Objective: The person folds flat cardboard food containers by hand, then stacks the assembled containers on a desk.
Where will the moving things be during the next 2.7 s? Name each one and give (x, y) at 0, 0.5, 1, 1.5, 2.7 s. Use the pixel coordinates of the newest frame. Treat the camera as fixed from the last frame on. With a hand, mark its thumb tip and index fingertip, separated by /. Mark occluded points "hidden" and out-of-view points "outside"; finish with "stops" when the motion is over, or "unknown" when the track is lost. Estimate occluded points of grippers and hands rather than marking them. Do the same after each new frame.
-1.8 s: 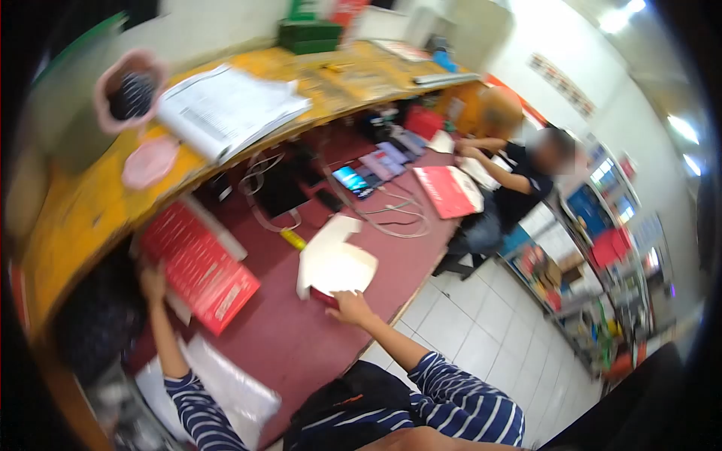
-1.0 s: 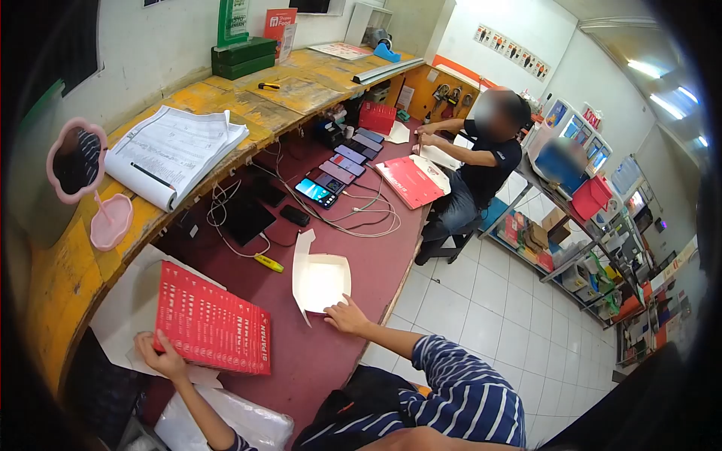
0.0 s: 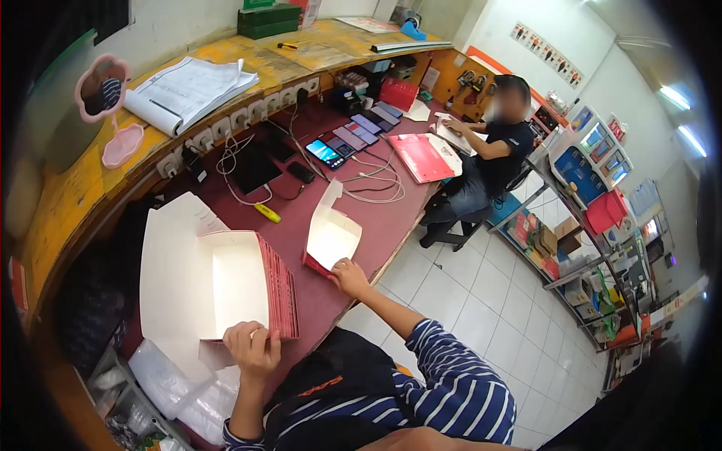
stack of nested red cardboard food containers: (239, 286) (228, 333) (217, 312) (227, 305) (237, 284)
single red and white cardboard food container: (332, 239) (226, 286) (210, 286) (219, 280) (234, 280)
left hand: (273, 331)/(266, 335) (259, 346)/(251, 331) (257, 350)/(254, 348) (260, 350)/(256, 346) (277, 331)/(241, 328)
right hand: (329, 279)/(333, 276) (278, 360)/(283, 345) (249, 341)/(256, 329) (238, 343)/(237, 330) (212, 234)/(239, 221)

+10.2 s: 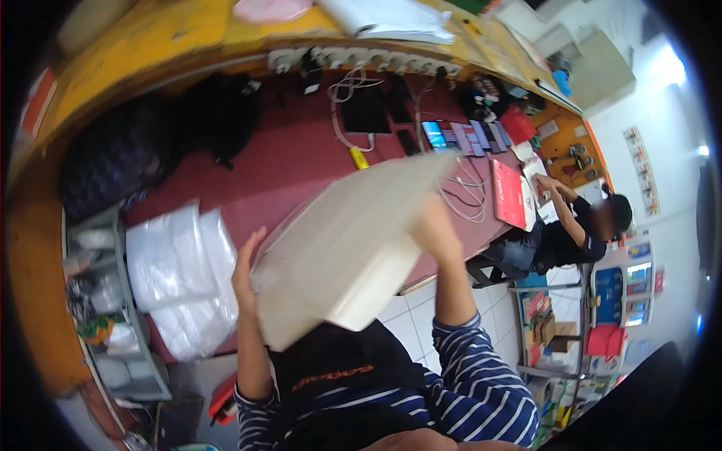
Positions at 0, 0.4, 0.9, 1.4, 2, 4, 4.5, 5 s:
stack of nested red cardboard food containers: (338, 250) (452, 284) (507, 297) (547, 361) (527, 442) outside outside hidden

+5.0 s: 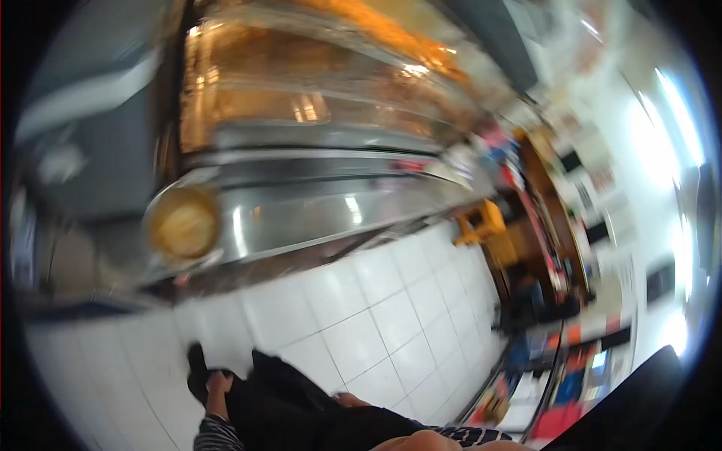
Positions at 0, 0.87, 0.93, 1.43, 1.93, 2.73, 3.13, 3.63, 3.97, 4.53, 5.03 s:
bunch of flat red cardboard container blanks: hidden (551, 265) (551, 265) (551, 265) (551, 265) (552, 263) (554, 260) (564, 225) (548, 199) (541, 193) (537, 195)
left hand: (234, 376)/(219, 368) (430, 257)/(423, 252) (447, 254)/(441, 250) (484, 256)/(479, 255) (512, 242)/(508, 241) (517, 219)/(516, 219) (524, 224)/(521, 224) (551, 219)/(550, 224) (541, 189)/(539, 193) stops
right hand: (330, 399)/(332, 392) (452, 354)/(452, 356) (456, 350)/(456, 352) (514, 275)/(511, 277) (499, 302)/(496, 303) (546, 262)/(547, 262) (550, 260)/(551, 260) (566, 228)/(565, 227) (546, 202)/(546, 202) (544, 208)/(544, 211) (534, 207)/(534, 207)

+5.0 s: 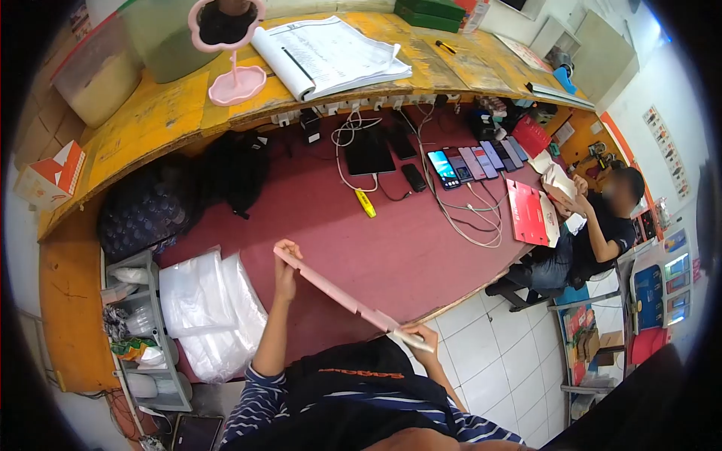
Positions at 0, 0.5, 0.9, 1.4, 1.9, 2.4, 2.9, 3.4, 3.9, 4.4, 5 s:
left hand: (300, 263)/(294, 246) (328, 283)/(317, 256) (343, 280)/(310, 261) (364, 300)/(324, 267) (362, 299)/(324, 266) (357, 301)/(322, 268) stops
right hand: (403, 337)/(405, 332) (420, 352)/(404, 345) (367, 302)/(373, 294) (369, 305)/(374, 296) (368, 304)/(371, 293) (382, 291)/(380, 283) (368, 310)/(368, 298) (371, 308)/(367, 298) (366, 309)/(368, 303) (372, 304)/(371, 299) (363, 312)/(366, 305)

